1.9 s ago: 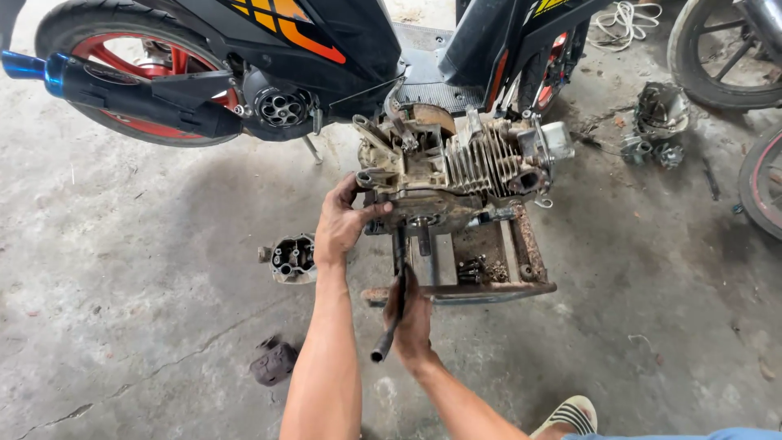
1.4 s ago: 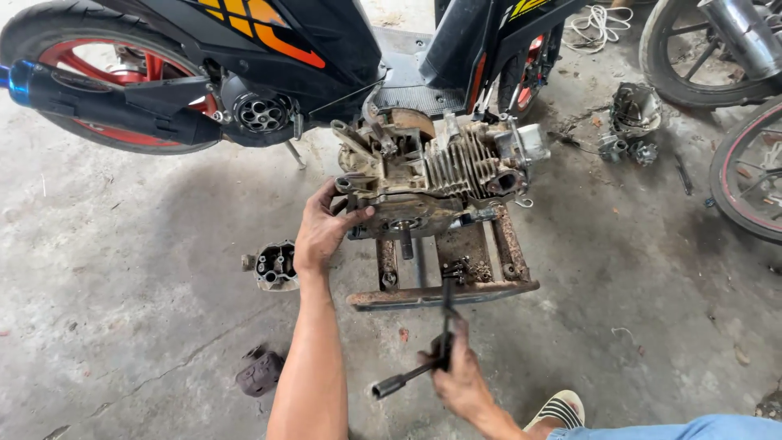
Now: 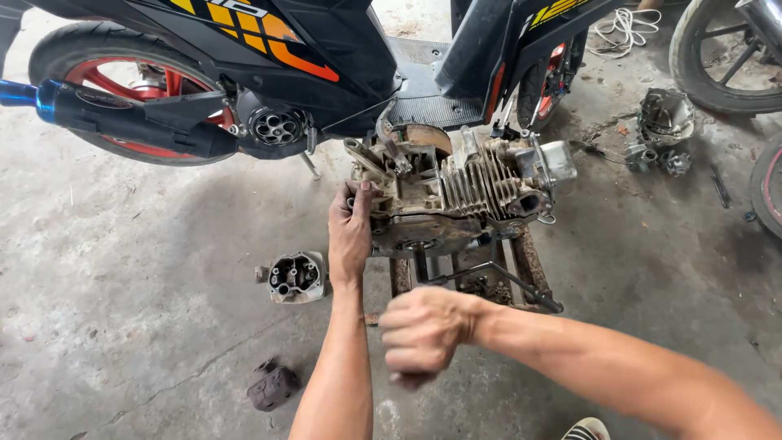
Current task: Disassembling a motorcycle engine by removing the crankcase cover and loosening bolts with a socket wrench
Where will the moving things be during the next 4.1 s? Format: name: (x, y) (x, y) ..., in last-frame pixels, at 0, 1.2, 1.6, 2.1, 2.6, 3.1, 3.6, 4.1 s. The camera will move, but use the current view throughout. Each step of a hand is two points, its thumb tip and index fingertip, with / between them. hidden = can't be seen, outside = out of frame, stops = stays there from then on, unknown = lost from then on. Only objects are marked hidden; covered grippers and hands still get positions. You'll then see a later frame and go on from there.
black Y-shaped socket wrench: (492, 264) (492, 264) (492, 264) (492, 264) (496, 264) (505, 264) (511, 305) (483, 305)
left hand: (366, 184)/(375, 197) (455, 231)/(433, 168) (399, 238)/(417, 171) (411, 242)/(413, 173) (383, 206)/(344, 188) (364, 205)/(347, 191) (366, 193)/(349, 183) (363, 191)/(350, 183)
right hand: (391, 357)/(413, 347) (470, 236)/(502, 223) (452, 236)/(461, 227) (449, 236)/(460, 240) (484, 267)/(495, 253) (494, 273)/(493, 245) (505, 275)/(492, 283) (479, 274)/(478, 284)

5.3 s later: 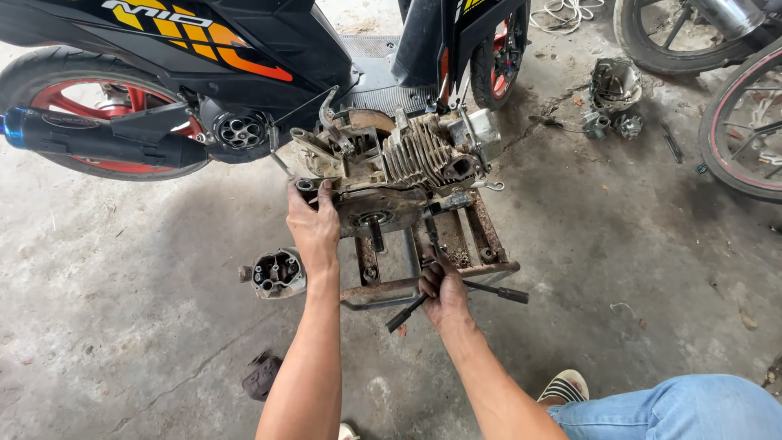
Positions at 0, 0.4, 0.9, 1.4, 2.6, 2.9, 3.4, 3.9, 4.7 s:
black Y-shaped socket wrench: (441, 276) (439, 273) (435, 270) (440, 273) (447, 267) (448, 266) (452, 275) (442, 265) (451, 291)
left hand: (326, 180)/(309, 181) (348, 188)/(323, 198) (357, 192)/(327, 202) (354, 196)/(334, 205) (350, 195)/(326, 204) (352, 195)/(325, 203) (352, 197)/(327, 205) (352, 195)/(326, 202) (361, 213)/(315, 167)
right hand: (441, 253)/(434, 252) (443, 251)/(434, 250) (442, 251)/(440, 254) (446, 248)/(443, 259) (452, 244)/(451, 262) (453, 247)/(451, 259) (455, 255)/(453, 264) (442, 239)/(449, 261) (434, 280)/(428, 275)

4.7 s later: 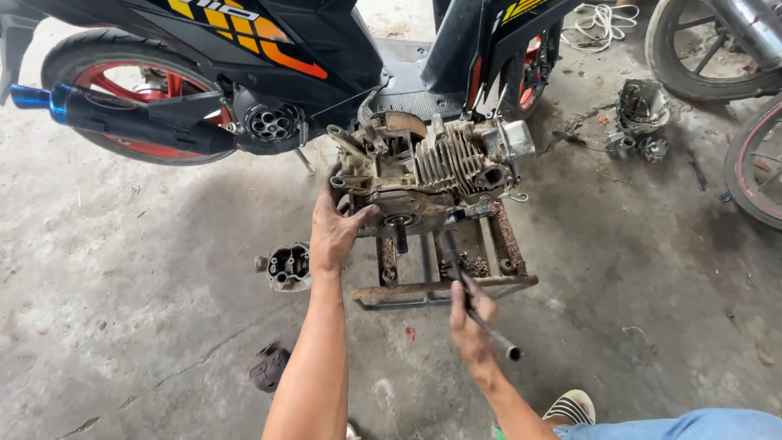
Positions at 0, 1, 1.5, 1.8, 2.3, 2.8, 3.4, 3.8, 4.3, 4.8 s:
black Y-shaped socket wrench: (466, 297) (456, 283) (446, 270) (448, 281) (429, 276) (440, 296) (432, 281) (415, 336) (419, 340) (419, 302)
left hand: (383, 213)/(340, 163) (389, 205)/(349, 166) (388, 207)/(338, 160) (406, 214)/(398, 162) (407, 216)/(401, 164) (406, 218)/(403, 171) (400, 217)/(398, 172) (404, 216)/(398, 169) (407, 218)/(402, 173) (411, 213)/(400, 166)
right hand: (449, 284)/(443, 279) (445, 265)/(438, 256) (432, 256)/(427, 251) (445, 273)/(443, 268) (417, 265)/(425, 257) (432, 280)/(425, 278) (418, 272)/(417, 279) (401, 314)/(399, 299) (407, 310)/(409, 302) (412, 274)/(417, 263)

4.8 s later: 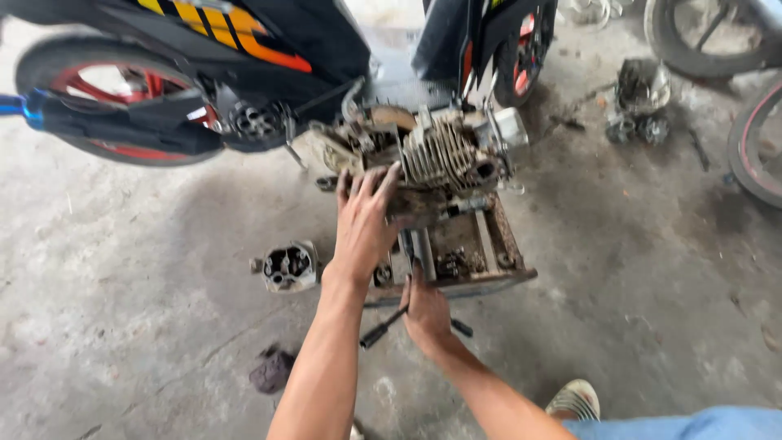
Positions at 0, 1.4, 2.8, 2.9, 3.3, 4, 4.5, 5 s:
black Y-shaped socket wrench: (418, 301) (430, 311) (435, 297) (429, 280) (443, 296) (435, 274) (442, 285) (439, 278)
left hand: (404, 211)/(390, 163) (380, 235)/(340, 199) (384, 236)/(348, 215) (384, 234)/(349, 212) (370, 224)/(358, 212) (380, 233)/(346, 206) (382, 234)/(346, 215) (375, 241)/(343, 206)
right hand: (409, 272)/(415, 260) (410, 297)/(423, 266) (423, 284)/(421, 282) (420, 270)/(419, 263) (426, 282)/(419, 266) (422, 263)/(416, 257) (427, 275)/(415, 275) (423, 270)/(420, 250)

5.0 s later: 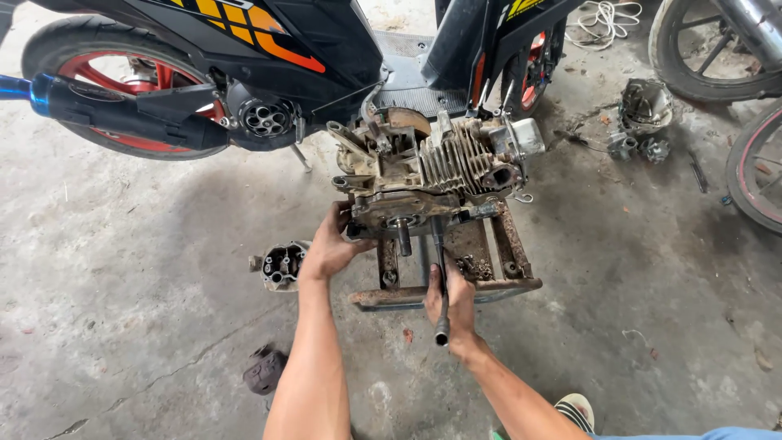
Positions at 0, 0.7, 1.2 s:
left hand: (382, 241)/(350, 205) (357, 204)/(331, 187) (358, 202)/(338, 186)
right hand: (429, 273)/(426, 252) (432, 285)/(427, 280) (433, 274)/(428, 270)

